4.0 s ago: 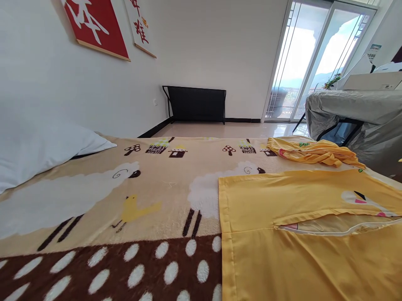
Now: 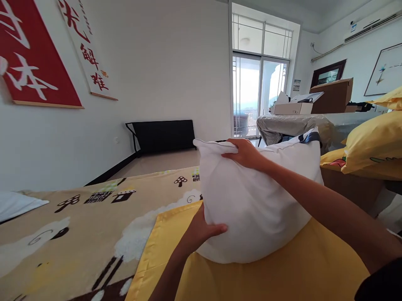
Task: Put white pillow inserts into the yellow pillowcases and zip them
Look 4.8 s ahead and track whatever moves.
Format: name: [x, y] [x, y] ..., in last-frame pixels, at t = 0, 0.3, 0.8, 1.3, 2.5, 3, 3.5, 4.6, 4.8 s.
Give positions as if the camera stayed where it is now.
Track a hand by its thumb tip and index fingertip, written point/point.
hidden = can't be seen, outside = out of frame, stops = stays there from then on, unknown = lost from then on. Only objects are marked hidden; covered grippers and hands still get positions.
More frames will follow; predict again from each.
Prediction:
white pillow insert: [258, 199] [268, 194] [271, 190] [265, 182] [295, 231] [298, 231] [287, 231] [295, 223] [291, 216]
right hand: [221, 155]/[226, 154] [223, 207]/[206, 209] [224, 260]/[214, 222] [227, 204]/[216, 195] [236, 213]/[233, 214] [238, 211]/[226, 212] [229, 219]/[221, 202] [204, 241]/[209, 202] [212, 212]/[215, 184]

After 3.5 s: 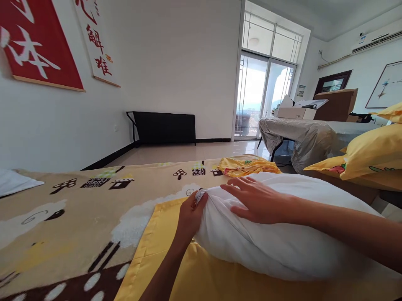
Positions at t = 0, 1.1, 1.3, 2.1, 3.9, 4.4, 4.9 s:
white pillow insert: [289, 227] [297, 220] [294, 214] [300, 167] [288, 210] [283, 213] [279, 196]
yellow zippered pillowcase: [226, 278] [226, 278] [226, 278] [255, 263] [187, 220] [189, 224] [256, 262]
left hand: [210, 195]/[207, 202] [206, 191]/[203, 200] [209, 194]/[207, 204] [245, 242]/[245, 231] [213, 241]/[222, 222] [223, 210]/[221, 212] [196, 220]/[197, 218]
right hand: [233, 212]/[225, 195] [208, 231]/[214, 194] [215, 204]/[220, 178] [266, 165]/[270, 165] [230, 257]/[232, 263] [219, 266]/[223, 269] [211, 218]/[216, 214]

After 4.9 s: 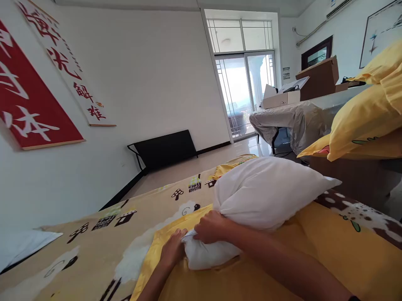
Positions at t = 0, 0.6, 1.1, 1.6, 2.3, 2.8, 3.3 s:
white pillow insert: [264, 199] [267, 199] [272, 198] [274, 192] [274, 197] [285, 200] [287, 200]
yellow zippered pillowcase: [251, 274] [252, 288] [255, 290] [263, 292] [265, 299] outside outside
left hand: [186, 243]/[189, 241] [188, 234]/[188, 238] [199, 229]/[200, 226] [203, 240]/[203, 240] [204, 250]/[205, 250] [210, 234]/[207, 228] [214, 207]/[214, 205]
right hand: [194, 241]/[202, 234] [204, 245]/[207, 244] [205, 239]/[207, 240] [199, 221]/[204, 219] [229, 234]/[222, 219] [225, 258]/[228, 261] [220, 255]/[219, 258]

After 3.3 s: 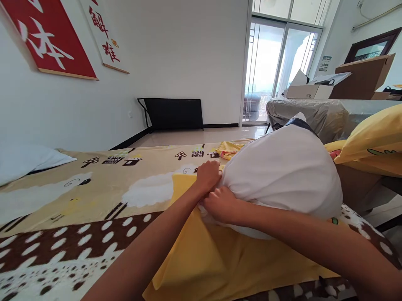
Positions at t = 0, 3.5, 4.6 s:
white pillow insert: [283, 180] [291, 184] [287, 169]
yellow zippered pillowcase: [239, 259] [237, 243] [250, 209]
left hand: [214, 169]/[214, 168] [222, 161]/[227, 154] [212, 159]/[213, 154]
right hand: [212, 205]/[210, 207] [230, 155]/[227, 151] [226, 162]/[223, 165]

